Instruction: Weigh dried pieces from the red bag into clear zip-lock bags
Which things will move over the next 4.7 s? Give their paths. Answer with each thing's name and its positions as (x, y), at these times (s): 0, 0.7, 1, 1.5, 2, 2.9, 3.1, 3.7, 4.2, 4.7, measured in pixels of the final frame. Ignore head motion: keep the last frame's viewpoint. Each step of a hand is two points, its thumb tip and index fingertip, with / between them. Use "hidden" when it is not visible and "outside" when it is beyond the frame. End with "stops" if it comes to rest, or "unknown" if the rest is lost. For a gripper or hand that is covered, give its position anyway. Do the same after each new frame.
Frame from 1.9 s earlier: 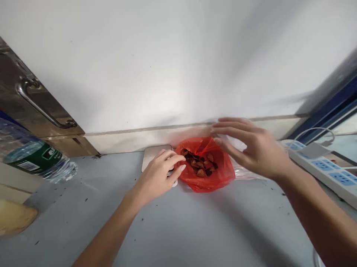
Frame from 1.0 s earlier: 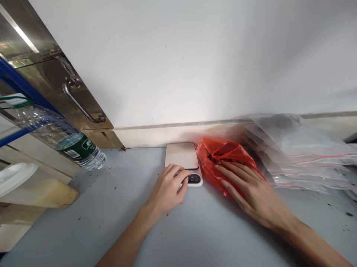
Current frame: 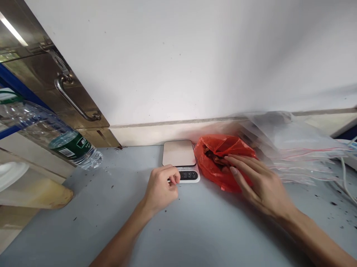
clear zip-lock bag: (282, 133) (282, 133) (282, 133) (282, 133) (287, 123) (185, 152) (186, 159) stops
left hand: (168, 186)/(176, 187) (189, 182)/(202, 181) (203, 183)/(214, 176) (228, 159)/(225, 163) (206, 155)/(215, 155) (171, 146)/(163, 148) (165, 151)/(161, 144) (194, 172)/(199, 181) (193, 167)/(196, 179) (192, 169)/(189, 183)
right hand: (233, 168)/(220, 159) (253, 164)/(241, 160) (272, 162)/(256, 160) (275, 122)/(279, 117) (296, 107)/(295, 111) (205, 159)/(229, 162) (200, 165)/(221, 166) (193, 169)/(205, 170) (191, 171)/(205, 173) (195, 170)/(207, 177)

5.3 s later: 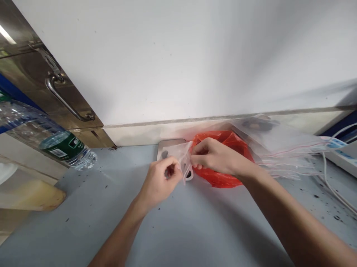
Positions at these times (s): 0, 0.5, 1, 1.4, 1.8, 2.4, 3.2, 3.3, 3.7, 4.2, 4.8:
clear zip-lock bag: (177, 156) (182, 148) (196, 136) (210, 129) (221, 125) (208, 128) (137, 154) (134, 159) (137, 163) stops
left hand: (177, 167)/(173, 176) (182, 154)/(179, 164) (173, 131)/(175, 127) (187, 129)/(185, 130) (206, 119)/(200, 119) (191, 122)/(185, 122) (127, 141)/(126, 148) (132, 147)/(129, 153) (141, 159)/(145, 153) (198, 153)/(201, 155) (209, 155)/(210, 150)
right hand: (192, 162)/(210, 163) (195, 151)/(191, 151) (202, 151)/(192, 119) (233, 142)/(227, 144) (249, 138)/(240, 137) (225, 131)/(232, 133) (143, 164)/(144, 169) (139, 172)/(142, 178) (146, 190)/(141, 191) (208, 149)/(203, 146) unknown

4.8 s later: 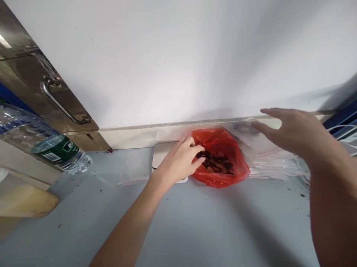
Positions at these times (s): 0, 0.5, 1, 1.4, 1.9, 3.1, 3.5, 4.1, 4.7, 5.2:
clear zip-lock bag: (257, 139) (239, 139) (183, 139) (172, 148) (179, 149) (191, 135) (205, 136) (223, 124) (169, 141) (120, 163)
left hand: (202, 158)/(204, 153) (203, 150)/(207, 141) (171, 121)/(161, 132) (166, 131)/(163, 128) (196, 156)/(194, 163) (169, 127)/(169, 121) (182, 127)/(179, 126) (192, 113)/(194, 114) (158, 121)/(154, 136) (119, 148)/(119, 157)

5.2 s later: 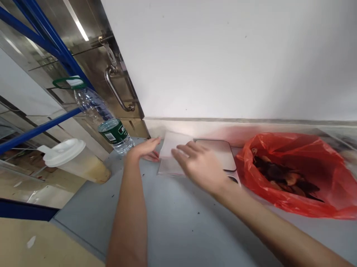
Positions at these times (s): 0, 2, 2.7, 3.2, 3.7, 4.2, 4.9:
clear zip-lock bag: (173, 152) (187, 155) stops
clear zip-lock bag: hidden outside (305, 145) (268, 153) (278, 161) (276, 156) (275, 142)
left hand: (162, 136)/(161, 145) (265, 161)/(279, 160) (251, 114)/(236, 122) (226, 126)/(222, 120) (262, 157)/(255, 167) (246, 156)/(241, 163) (236, 120)/(238, 119)
right hand: (185, 155)/(175, 156) outside unknown

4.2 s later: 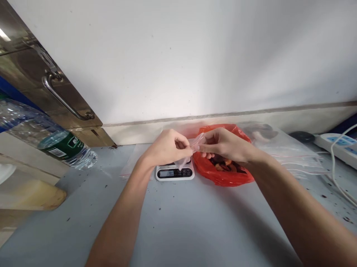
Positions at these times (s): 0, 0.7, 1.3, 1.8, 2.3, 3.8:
clear zip-lock bag: (187, 150) (191, 138) (221, 135) (237, 126) (213, 130) (134, 165)
left hand: (186, 151)/(182, 158) (176, 122)/(179, 120) (197, 122)/(197, 121) (218, 116)/(221, 113) (192, 113)/(187, 121) (137, 160)/(149, 150)
right hand: (188, 153)/(208, 156) (195, 148)/(193, 128) (245, 139)/(276, 149) (237, 141)/(241, 125) (225, 125)/(232, 129) (144, 190)/(140, 192)

